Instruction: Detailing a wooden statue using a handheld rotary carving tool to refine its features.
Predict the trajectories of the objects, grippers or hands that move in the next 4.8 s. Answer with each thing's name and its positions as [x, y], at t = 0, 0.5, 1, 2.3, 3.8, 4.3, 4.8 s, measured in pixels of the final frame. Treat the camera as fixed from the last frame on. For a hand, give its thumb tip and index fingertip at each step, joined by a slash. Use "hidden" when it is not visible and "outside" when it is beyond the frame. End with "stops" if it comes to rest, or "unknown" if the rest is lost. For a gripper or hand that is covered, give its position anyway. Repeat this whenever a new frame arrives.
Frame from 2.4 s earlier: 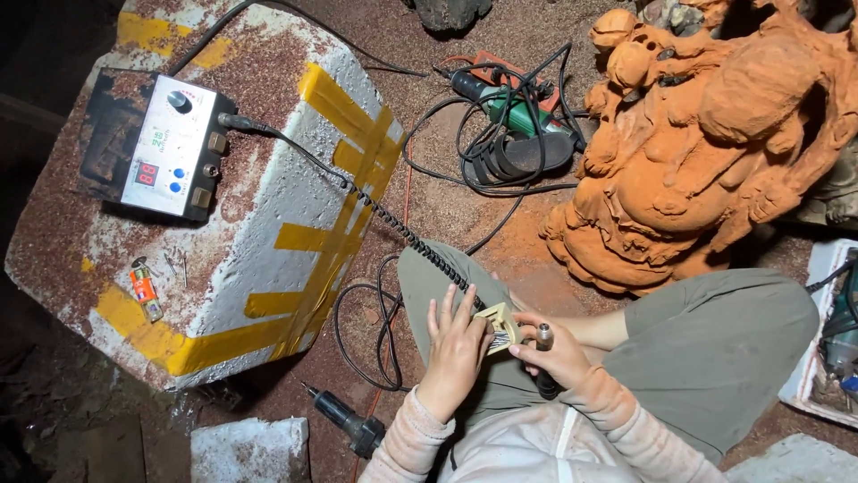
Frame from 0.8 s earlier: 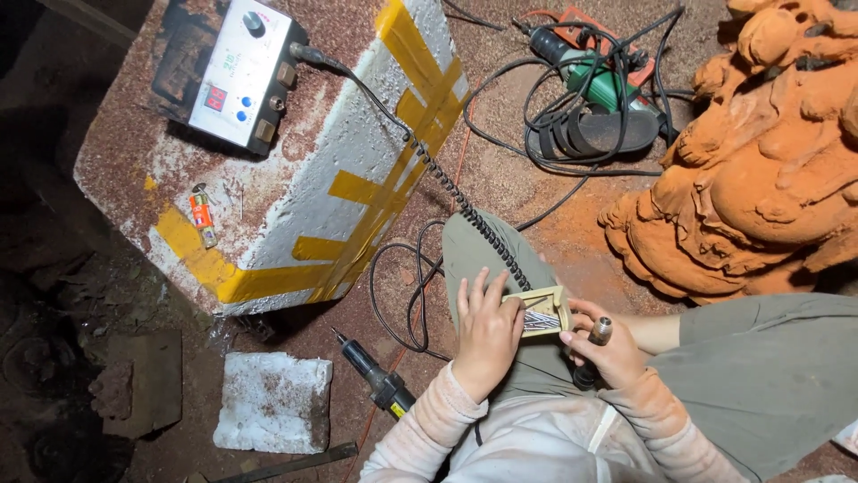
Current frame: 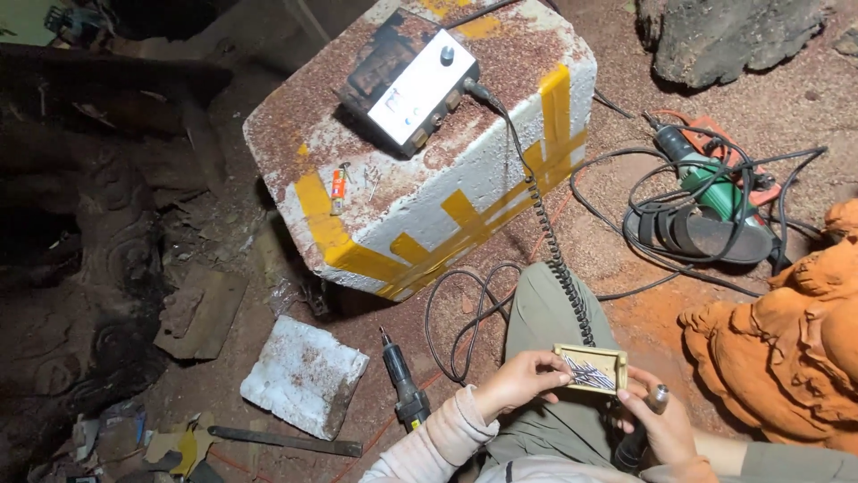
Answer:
black rotary carving handpiece: [641, 429] [631, 414] [645, 407] [633, 436] stops
beige plastic tray of bits: [590, 369] [452, 181] [388, 59] [392, 69] stops
small metal carving bit: hidden hidden hidden [627, 391] [663, 407] [653, 402] [646, 376]
left hand: [565, 380]/[568, 377] [429, 196]/[434, 193] [365, 62]/[369, 64] [621, 395]/[629, 385] [663, 411]/[669, 405] [650, 396]/[652, 391] [662, 371]/[657, 347]
right hand: [627, 394]/[626, 372] [621, 376]/[611, 359] [637, 375]/[624, 363] [622, 407]/[611, 398] [615, 425]/[618, 438] [613, 418]/[616, 439] [615, 400]/[620, 408]

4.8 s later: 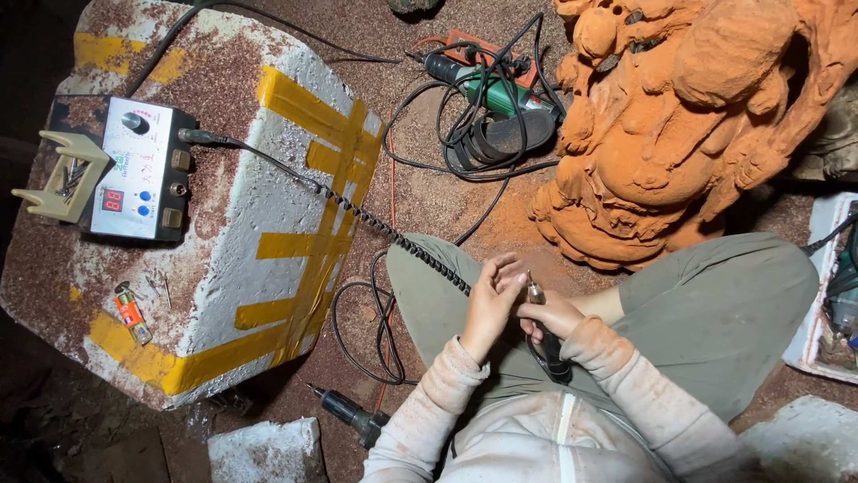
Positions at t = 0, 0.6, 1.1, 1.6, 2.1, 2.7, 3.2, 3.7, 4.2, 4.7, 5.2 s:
black rotary carving handpiece: [547, 333] [545, 319] [616, 403] [627, 323] [607, 337] [580, 326] [542, 280] [557, 264] [561, 260] stops
small metal carving bit: [530, 276] [560, 264] [641, 368] [667, 261] [658, 276] [625, 269] [583, 231] [594, 221] [599, 219] stops
left hand: [523, 276]/[513, 254] [563, 364]/[554, 367] [556, 420]/[556, 415] [338, 207]/[334, 189] [134, 120]/[115, 106] [160, 116]/[140, 102] [537, 287]/[534, 250] [550, 275]/[558, 244] stops
right hand: [519, 314]/[526, 318] [526, 306]/[545, 323] [615, 392]/[606, 391] [640, 296]/[643, 312] [623, 297]/[631, 314] [592, 278]/[596, 301] [580, 233]/[549, 244] [570, 231]/[555, 231] [580, 226]/[558, 224] stops

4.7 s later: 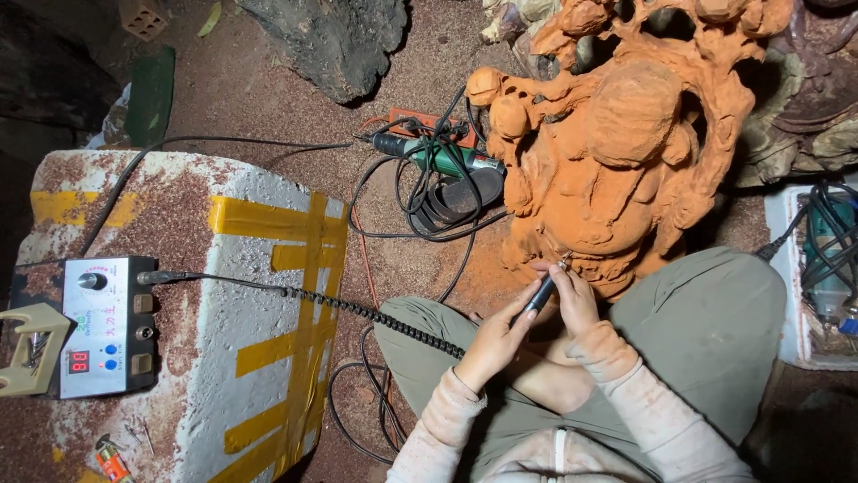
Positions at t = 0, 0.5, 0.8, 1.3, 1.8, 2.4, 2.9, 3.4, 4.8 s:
right hand: [551, 266]/[531, 266] [550, 264]/[531, 264] [545, 265]/[529, 264] [542, 267]/[528, 268] [544, 270]/[538, 277] [547, 272]/[539, 278] [547, 272]/[539, 278] [549, 272]/[542, 280] [547, 269]/[545, 284]

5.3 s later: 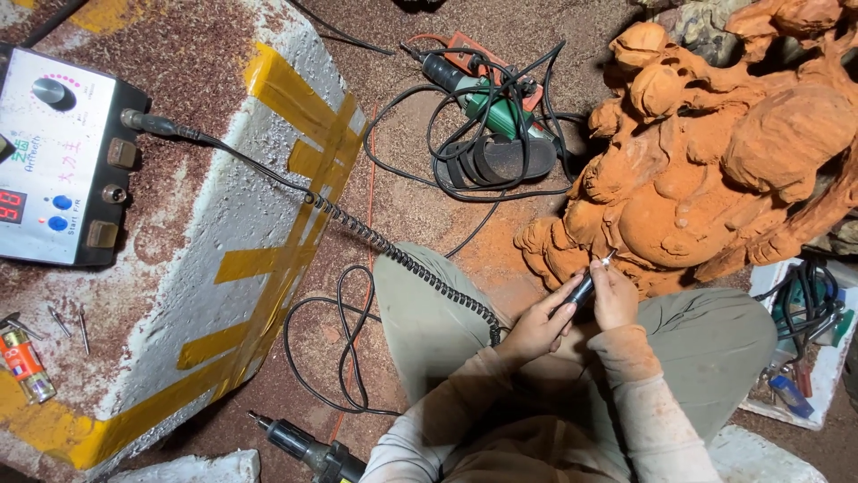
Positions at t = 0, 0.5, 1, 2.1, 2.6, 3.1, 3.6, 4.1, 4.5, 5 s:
right hand: [593, 266]/[580, 279] [592, 267]/[577, 266] [593, 262]/[575, 261] [592, 259]/[573, 260] [594, 259]/[574, 260] [596, 255]/[574, 259] [598, 253]/[574, 257] [594, 253]/[573, 259] [593, 252]/[576, 267] [599, 260]/[577, 258]

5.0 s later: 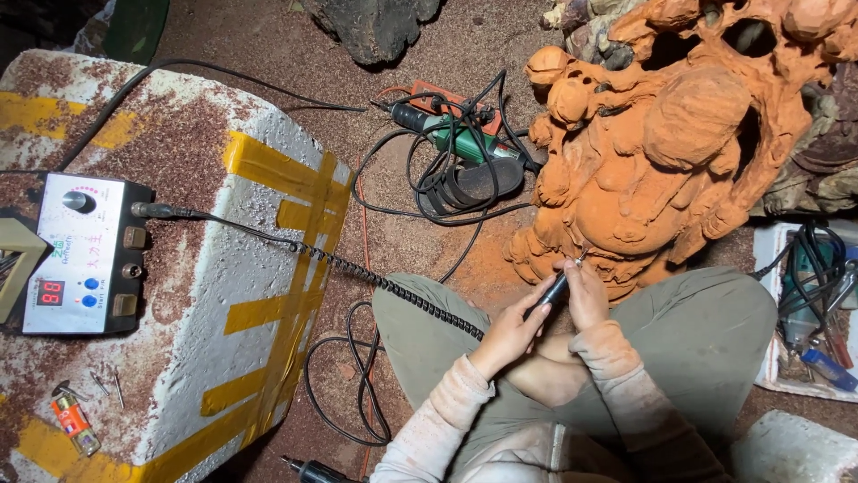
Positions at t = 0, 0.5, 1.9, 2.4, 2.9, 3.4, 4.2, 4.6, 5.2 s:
right hand: [569, 263]/[552, 265] [569, 263]/[551, 265] [558, 256]/[561, 282] [559, 257]/[563, 285] [565, 258]/[556, 272] [561, 258]/[555, 273] [570, 259]/[556, 267] stops

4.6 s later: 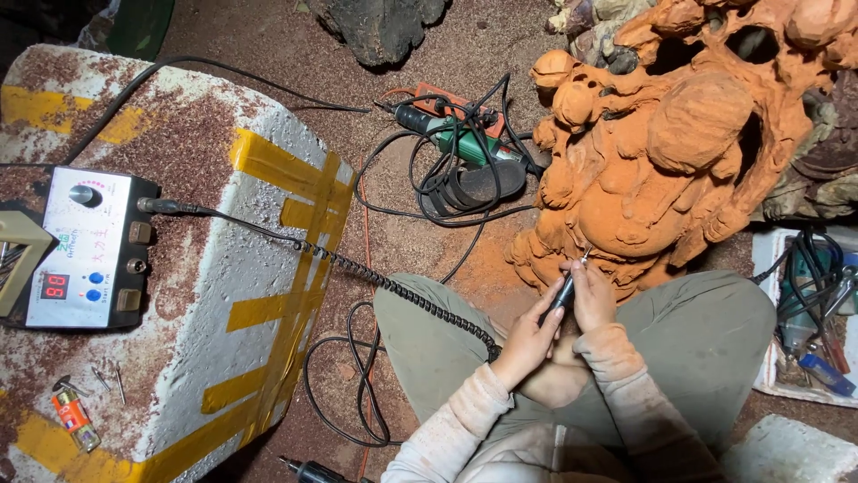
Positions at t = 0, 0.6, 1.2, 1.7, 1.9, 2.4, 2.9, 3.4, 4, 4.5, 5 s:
black rotary carving handpiece: [560, 297] [558, 297] [558, 295] [561, 294] [561, 293] [556, 297] [551, 286] [554, 281] stops
small metal carving bit: [586, 254] [582, 252] [584, 252] [590, 252] [590, 249] [582, 254] [574, 245] stops
left hand: [558, 310]/[561, 282] [558, 310]/[558, 281] [557, 310]/[560, 281] [559, 308]/[565, 279] [560, 308]/[565, 279] [557, 312]/[557, 279] [551, 296]/[552, 265] stops
right hand: [574, 265]/[559, 268] [570, 264]/[558, 266] [571, 262]/[558, 266] [575, 261]/[561, 267] [575, 262]/[560, 266] [564, 266]/[554, 276] [561, 256]/[560, 275] [562, 251]/[563, 265] [559, 251]/[561, 266] [562, 257]/[564, 270] [565, 256]/[564, 271]

